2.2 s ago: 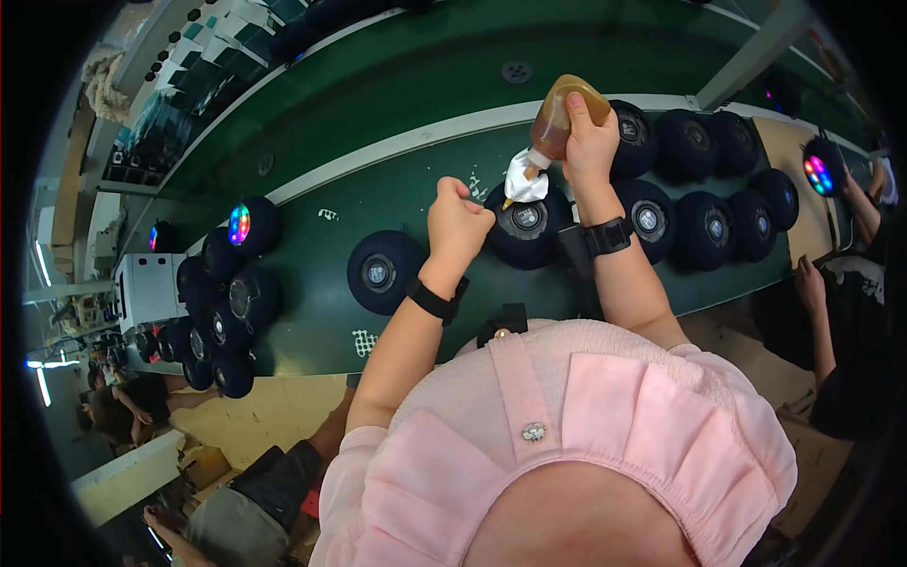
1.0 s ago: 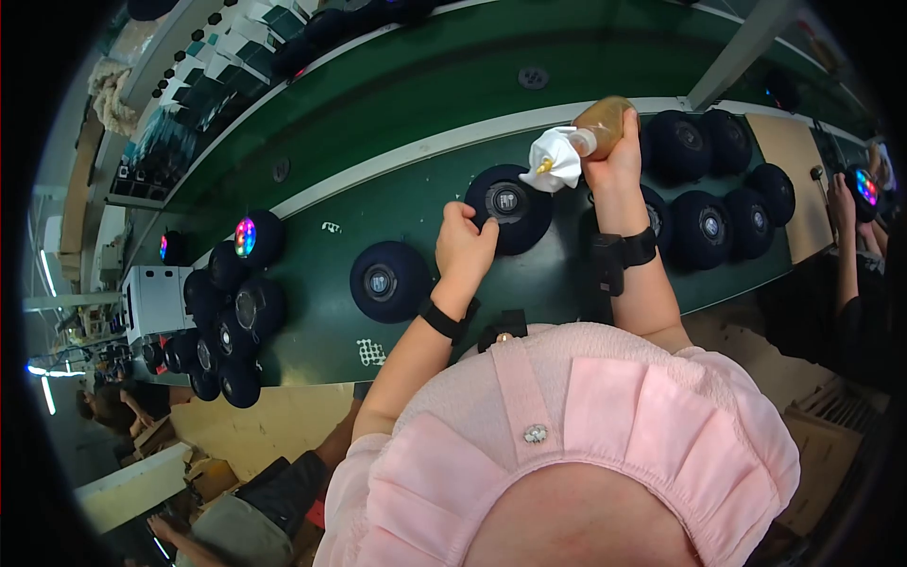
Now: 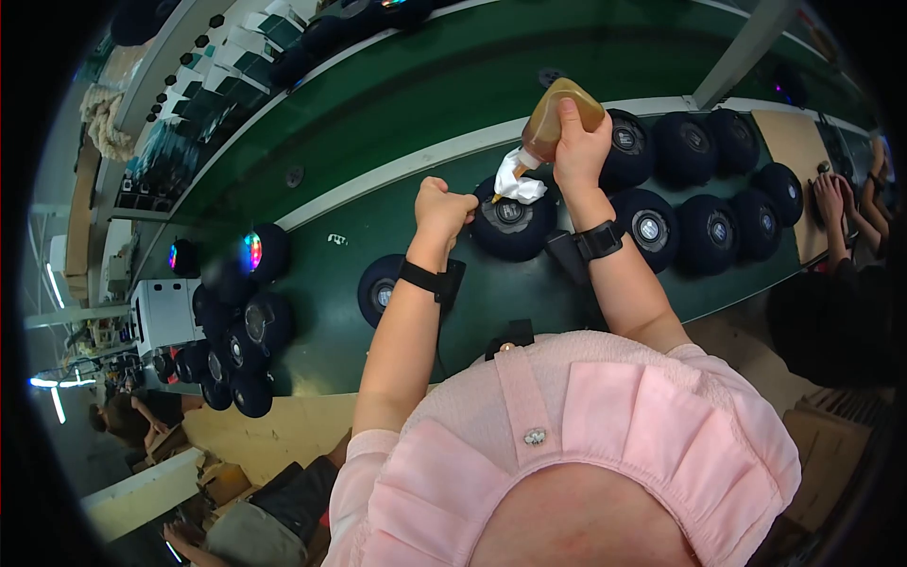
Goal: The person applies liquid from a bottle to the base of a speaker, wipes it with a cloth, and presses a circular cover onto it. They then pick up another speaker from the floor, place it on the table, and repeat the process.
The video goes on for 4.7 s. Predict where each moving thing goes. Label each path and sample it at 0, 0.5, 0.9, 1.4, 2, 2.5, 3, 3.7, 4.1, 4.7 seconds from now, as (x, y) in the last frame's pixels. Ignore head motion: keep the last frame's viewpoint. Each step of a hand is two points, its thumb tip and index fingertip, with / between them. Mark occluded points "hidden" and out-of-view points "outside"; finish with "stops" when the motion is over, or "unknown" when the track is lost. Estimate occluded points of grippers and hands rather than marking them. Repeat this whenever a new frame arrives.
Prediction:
amber glue bottle with cloth-wrapped nozzle: (551, 128) (523, 122) (504, 129) (607, 126) (609, 140) (556, 139) (537, 143) (597, 138) (677, 167) (609, 165)
navy round speaker: (513, 218) (513, 220) (511, 221) (512, 219) (516, 230) (517, 242) (518, 242) (519, 242) (525, 231) (539, 199)
left hand: (470, 201)/(445, 187) (472, 202)/(447, 186) (471, 202)/(447, 187) (476, 213)/(460, 200) (493, 196)/(500, 177) (478, 218)/(459, 199) (480, 220)/(460, 200) (485, 224)/(463, 201) (530, 271)/(476, 224) (370, 329)/(360, 323)
right hand: (566, 99)/(580, 97) (514, 103)/(549, 83) (483, 141)/(531, 87) (651, 105)/(625, 98) (654, 114)/(625, 105) (566, 112)/(580, 107) (527, 130)/(567, 102) (641, 113)/(622, 108) (716, 152)/(681, 135) (641, 134)/(602, 130)

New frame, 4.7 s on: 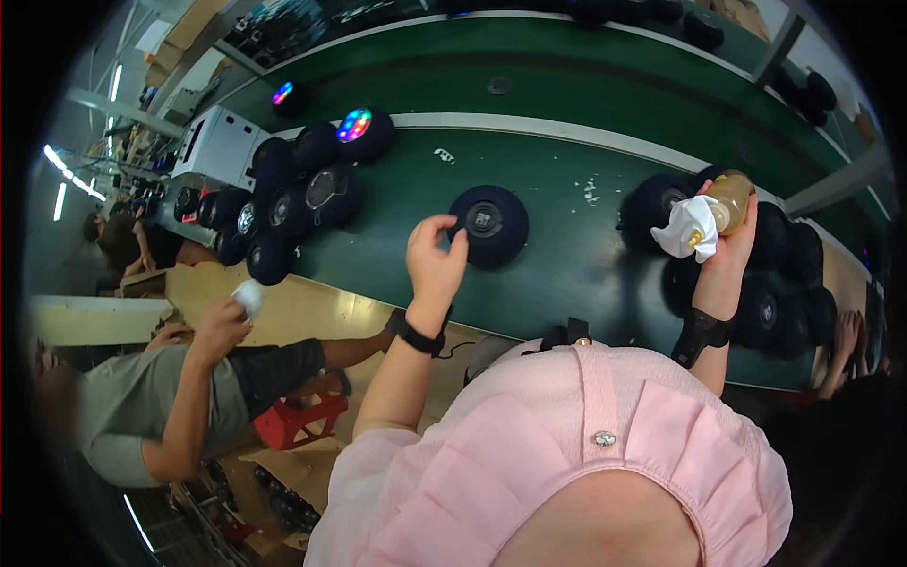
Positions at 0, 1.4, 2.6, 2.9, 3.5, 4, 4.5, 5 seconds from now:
amber glue bottle with cloth-wrapped nozzle: (720, 207) (667, 191) (665, 194) (667, 196) (656, 201) (560, 203) (605, 198) (637, 188)
navy round speaker: (488, 227) (488, 227) (488, 227) (488, 227) (488, 227) (492, 218) (527, 205) (543, 204)
cardboard tube with white cloth: (245, 299) (478, 199) (482, 198) (480, 202) (350, 227) stops
left hand: (466, 235)/(460, 224) (501, 216)/(471, 192) (500, 213)/(469, 190) (500, 213)/(468, 191) (360, 223)/(336, 224) (462, 223)/(470, 230) (516, 248)/(519, 208) (542, 246)/(533, 194)
right hand: (753, 196)/(727, 178) (700, 167)/(670, 160) (696, 171)/(665, 165) (699, 173)/(667, 167) (688, 173)/(659, 169) (583, 176)/(562, 180) (622, 177)/(600, 177) (667, 163)/(645, 162)

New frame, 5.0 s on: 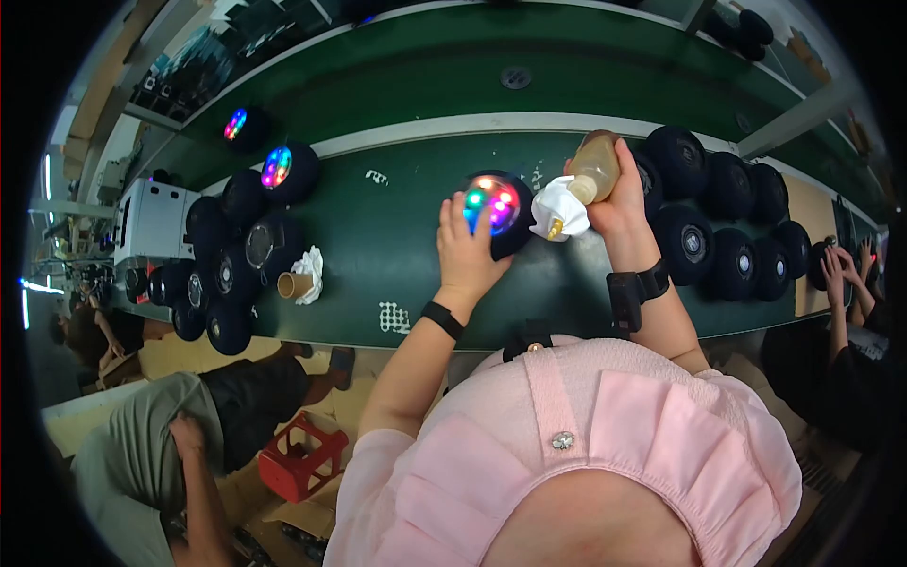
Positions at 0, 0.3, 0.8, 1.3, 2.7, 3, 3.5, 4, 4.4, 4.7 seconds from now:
amber glue bottle with cloth-wrapped nozzle: (591, 173) (587, 172) (568, 140) (579, 124) (555, 129) (597, 136) (619, 138) (546, 118) (527, 118) (520, 121)
navy round speaker: (495, 214) (436, 198) (478, 210) (501, 205) (510, 202) (508, 204) (505, 211) (511, 217) stops
left hand: (502, 255)/(481, 205) (423, 206)/(426, 206) (456, 217)/(423, 207) (466, 186)/(459, 167) (474, 201)/(460, 189) (483, 213)/(465, 202) (486, 188)/(496, 166) (468, 202)/(459, 179) stops
right hand: (620, 141)/(594, 143) (620, 139)/(601, 140) (601, 106)/(582, 105) (612, 96)/(592, 94) (574, 109)/(588, 100) (634, 115)/(607, 108) (660, 116)/(637, 108) (558, 92)/(566, 89) (527, 98)/(546, 85) (502, 125)/(545, 84)

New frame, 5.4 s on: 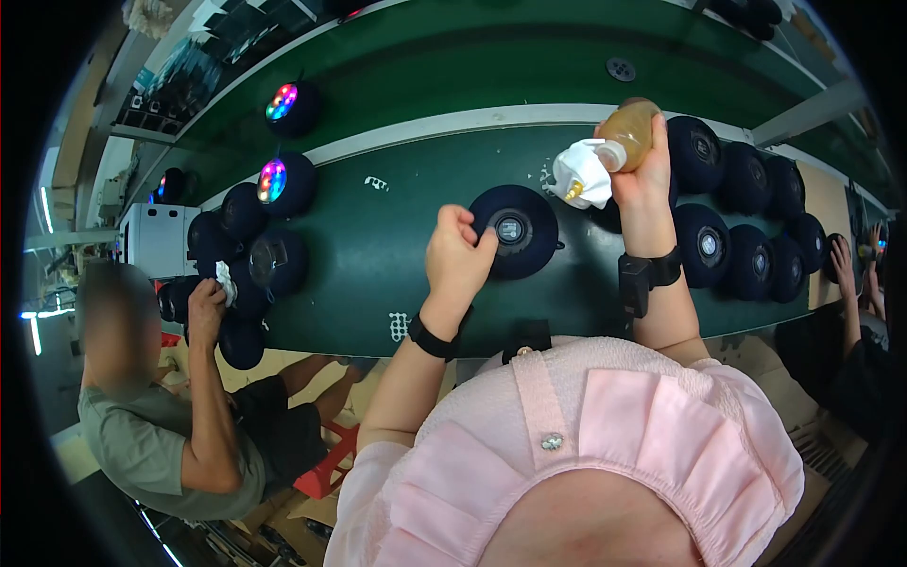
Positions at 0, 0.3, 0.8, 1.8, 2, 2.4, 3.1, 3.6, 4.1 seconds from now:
amber glue bottle with cloth-wrapped nozzle: (619, 140) (631, 140) (619, 138) (536, 130) (545, 130) (564, 137) (635, 135) (580, 125) (531, 129)
left hand: (488, 234)/(471, 222) (497, 205)/(507, 191) (492, 196)/(498, 177) (482, 215)/(462, 193) (479, 217)/(460, 193) (483, 218)/(461, 197) (502, 194)/(502, 178) (478, 199)/(467, 178) (483, 199)/(467, 180)
right hand: (660, 117)/(633, 109) (676, 117)/(648, 105) (654, 111)/(624, 103) (531, 112)/(555, 91) (537, 113)/(563, 94) (571, 108)/(581, 98) (680, 114)/(651, 102) (594, 96)/(602, 90) (520, 116)/(551, 88)

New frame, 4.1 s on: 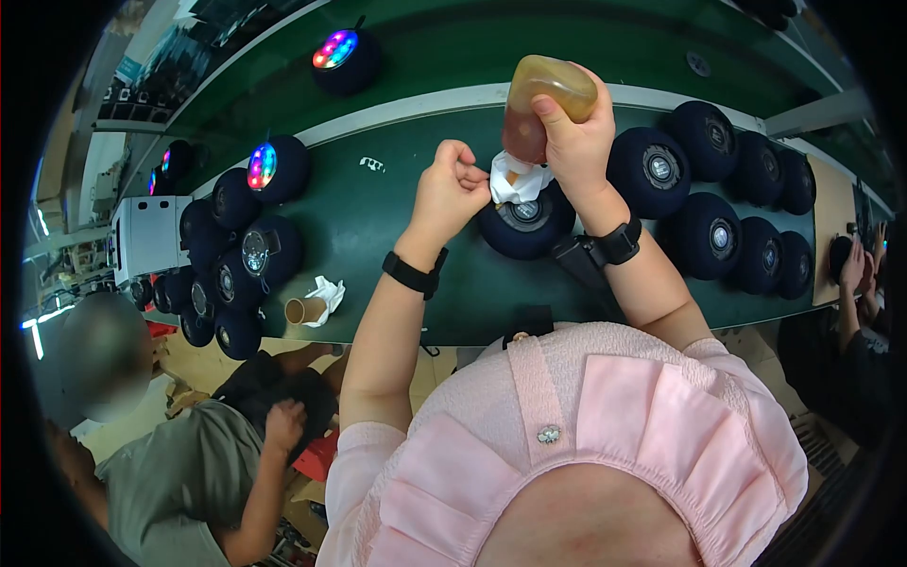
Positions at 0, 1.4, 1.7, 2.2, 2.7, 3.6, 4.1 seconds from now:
amber glue bottle with cloth-wrapped nozzle: (541, 111) (680, 170) (751, 239) (771, 279) (769, 254) (736, 209) (683, 209)
navy round speaker: (526, 213) (530, 211) (590, 245) (675, 248) (682, 244) stops
navy round speaker: (346, 61) (346, 61) (346, 61) (346, 61) (346, 61) (456, 59) (470, 199)
left hand: (486, 183)/(469, 162) (526, 260)/(495, 189) (559, 285)/(555, 227) (659, 286)/(662, 224) (524, 110)/(496, 91) (468, 101)/(445, 52) (472, 248)/(475, 234)
right hand: (530, 97)/(564, 66) (724, 157)/(693, 142) (784, 235)/(765, 215) (802, 284)/(785, 259) (797, 253)/(777, 234) (769, 197)/(738, 183) (714, 180)/(677, 175)

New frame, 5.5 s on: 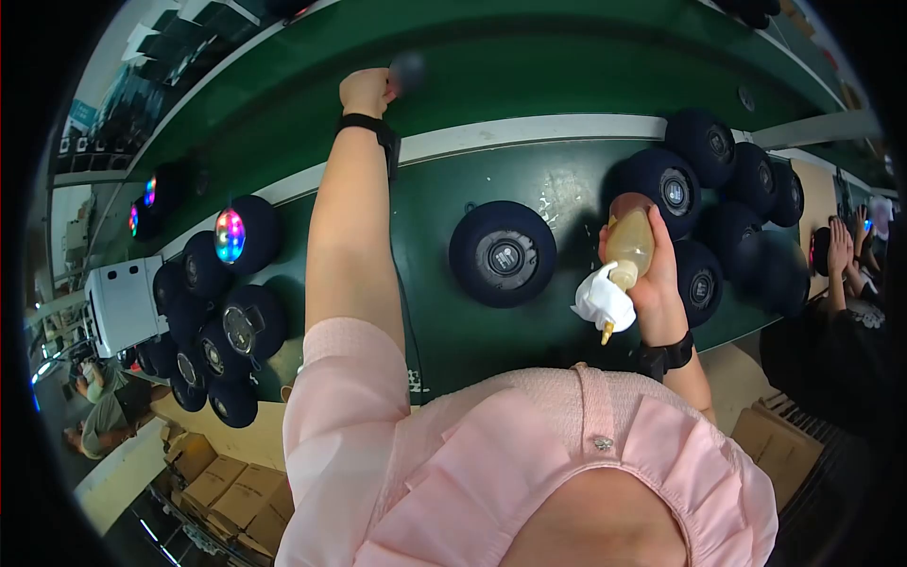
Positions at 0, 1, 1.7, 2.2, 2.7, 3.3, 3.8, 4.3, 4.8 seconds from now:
amber glue bottle with cloth-wrapped nozzle: (628, 248) (630, 197) (574, 236) (605, 231) (636, 226) (637, 227) (624, 228) (633, 227) (632, 228)
cardboard tube with white cloth: (304, 381) (304, 381) (374, 355) (485, 274) (433, 283) (475, 274) (485, 271) (210, 227) (322, 283)
black circular cover: (407, 71) (430, 67) stops
navy round speaker with colored lights: (247, 234) (247, 234) (247, 234) (247, 234) (247, 234) (247, 234) (247, 234) (245, 237) (281, 260)
left hand: (392, 68)/(388, 70) (337, 375)/(295, 380) (362, 371)/(322, 353) (502, 280)/(459, 250) (446, 278)/(391, 263) (490, 272)/(447, 252) (488, 271)/(446, 253) (192, 211)/(198, 210) (329, 285)/(293, 280)
right hand: (657, 206)/(618, 213) (650, 169)/(615, 171) (596, 202)/(557, 213) unknown

